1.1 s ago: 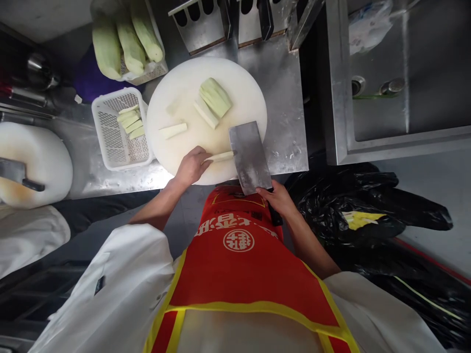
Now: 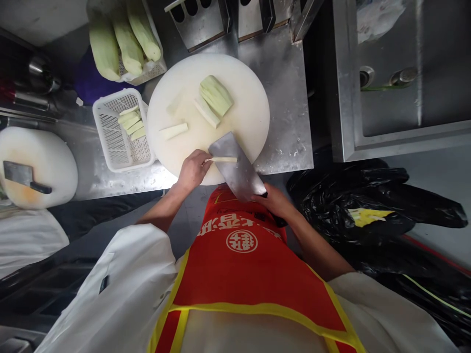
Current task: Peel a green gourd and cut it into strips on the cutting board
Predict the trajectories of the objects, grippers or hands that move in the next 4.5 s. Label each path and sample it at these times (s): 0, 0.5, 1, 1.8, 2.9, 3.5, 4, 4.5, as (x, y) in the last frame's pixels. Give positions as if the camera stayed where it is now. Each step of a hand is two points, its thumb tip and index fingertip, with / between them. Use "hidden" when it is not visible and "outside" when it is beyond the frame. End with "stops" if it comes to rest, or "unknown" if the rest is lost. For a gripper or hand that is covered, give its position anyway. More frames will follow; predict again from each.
steel cleaver: (236, 168) (228, 160) (262, 157) (262, 152) (260, 151) (250, 149) (245, 159) (227, 164)
pale gourd strip: (223, 159) (194, 120) (173, 101) stops
pale gourd strip: (208, 112) (208, 112) (208, 112) (207, 114) (233, 147) (234, 145) (231, 145) (232, 148)
left hand: (210, 161)/(213, 160) (182, 133)/(182, 131) (166, 111)/(165, 107) (197, 122)/(201, 110) (222, 146)/(223, 146) (220, 153)/(222, 155) (218, 154)/(220, 158) (219, 156)/(220, 160)
right hand: (250, 196)/(252, 191) (243, 190)/(248, 186) (264, 188)/(274, 192) (265, 183)/(274, 186) (264, 181)/(269, 182) (260, 182)/(266, 183) (258, 189)/(263, 188) (244, 191)/(249, 188)

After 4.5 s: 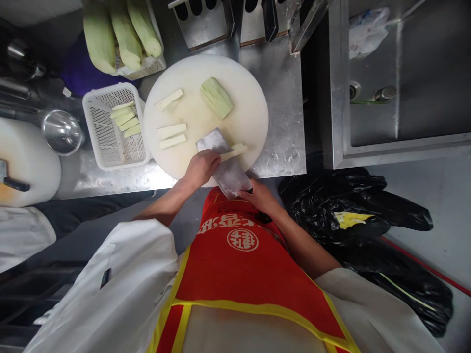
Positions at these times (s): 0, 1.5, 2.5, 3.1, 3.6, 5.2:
steel cleaver: (224, 167) (254, 156) (247, 157) (245, 156) (244, 157) (250, 155)
bunch of gourd strips: (172, 135) (181, 134) (134, 126) (115, 123) (122, 118) hidden
left hand: (218, 159)/(219, 162) (177, 148)/(177, 132) (117, 116)/(138, 115) (108, 111)/(116, 113) (118, 104)/(119, 110) (156, 134)/(159, 136)
right hand: (240, 194)/(245, 191) (254, 189)/(267, 190) (241, 185)/(252, 191) (238, 184)/(250, 191) (237, 184)/(247, 191) (250, 196)/(259, 200)

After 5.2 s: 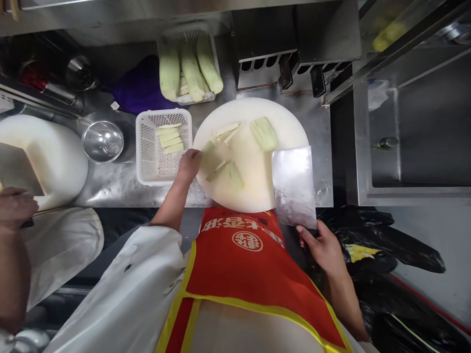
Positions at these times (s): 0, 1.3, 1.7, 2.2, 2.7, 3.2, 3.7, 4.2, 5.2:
steel cleaver: (294, 186) (251, 184) (244, 172) (285, 160) (284, 169) (278, 172) (273, 171) (276, 175) (271, 177)
pale flat gourd slice: hidden hidden hidden hidden hidden hidden (178, 146) (159, 123) (254, 174)
left hand: (202, 155)/(202, 156) (240, 187)/(242, 183) (238, 185)/(239, 183) (254, 147)/(262, 147) (184, 131)/(188, 127) unknown
right hand: (296, 226)/(302, 231) (279, 227)/(270, 216) (271, 213)/(264, 201) (287, 211)/(289, 215) (287, 214)/(290, 218) (278, 214)/(282, 220) (276, 213)/(280, 219) (282, 217)/(285, 223) (297, 223)/(287, 216)

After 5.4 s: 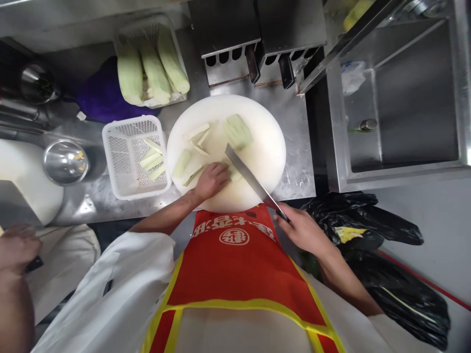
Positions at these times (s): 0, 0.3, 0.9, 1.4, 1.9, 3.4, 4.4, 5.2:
steel cleaver: (246, 172) (241, 174) (227, 167) (252, 165) (248, 172) stops
pale flat gourd slice: (233, 174) (232, 175) (232, 175) (227, 167) (146, 145) (130, 136) stops
left hand: (229, 180)/(231, 177) (231, 181)/(231, 177) (229, 180)/(230, 176) (216, 168)/(224, 161) (149, 151)/(145, 144) (158, 157)/(154, 150) (137, 155)/(140, 152) (187, 173)/(185, 161)
right hand: (276, 215)/(265, 205) (278, 213)/(263, 200) (262, 202)/(252, 192) (273, 206)/(267, 198) (265, 211)/(261, 203) stops

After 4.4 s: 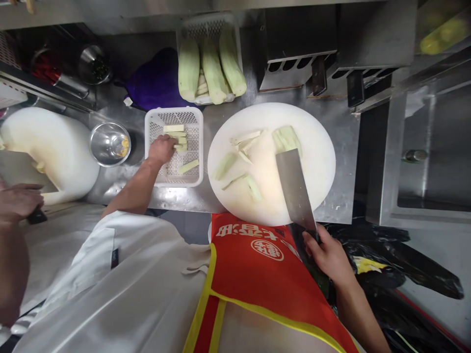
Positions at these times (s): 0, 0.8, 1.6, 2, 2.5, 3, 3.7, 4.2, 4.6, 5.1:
steel cleaver: (295, 188) (294, 187) (298, 190) (291, 187) (286, 189) (286, 184) (295, 187) (285, 187) (284, 193) (286, 186)
green gourd slice: (225, 165) (226, 165) (273, 182) (278, 192) (280, 191) (279, 196) (269, 184) (275, 195) (277, 198) (274, 190)
left hand: (173, 148)/(177, 144) (223, 175)/(224, 163) (275, 185)/(273, 181) (271, 198)/(277, 198) (273, 196)/(275, 195) (269, 192)/(276, 190) (262, 183)/(266, 172) (269, 198)/(269, 192) (271, 200)/(272, 192) (266, 193)/(273, 192)
right hand: (304, 233)/(301, 226) (303, 232)/(300, 224) (312, 238)/(303, 230) (316, 242)/(305, 227) (315, 248)/(301, 234) (308, 231)/(298, 224) (311, 236)/(302, 226) (303, 239)/(293, 228) (300, 249)/(291, 238) (296, 232)/(289, 222)

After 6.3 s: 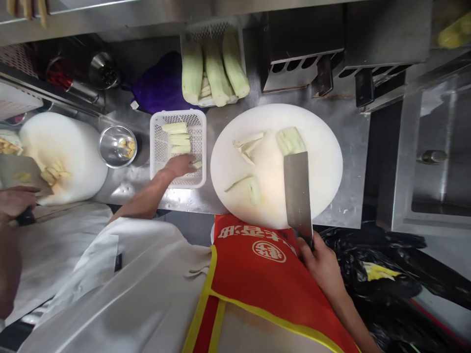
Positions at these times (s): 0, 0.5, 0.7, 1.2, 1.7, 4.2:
thin green gourd slice: (236, 182) (236, 182) (236, 182) (233, 180) (246, 190) hidden
left hand: (194, 167)/(193, 162) (177, 142)/(179, 135) (218, 162)/(218, 155) (224, 180)/(227, 177) (234, 194)/(245, 192) (169, 138)/(166, 144)

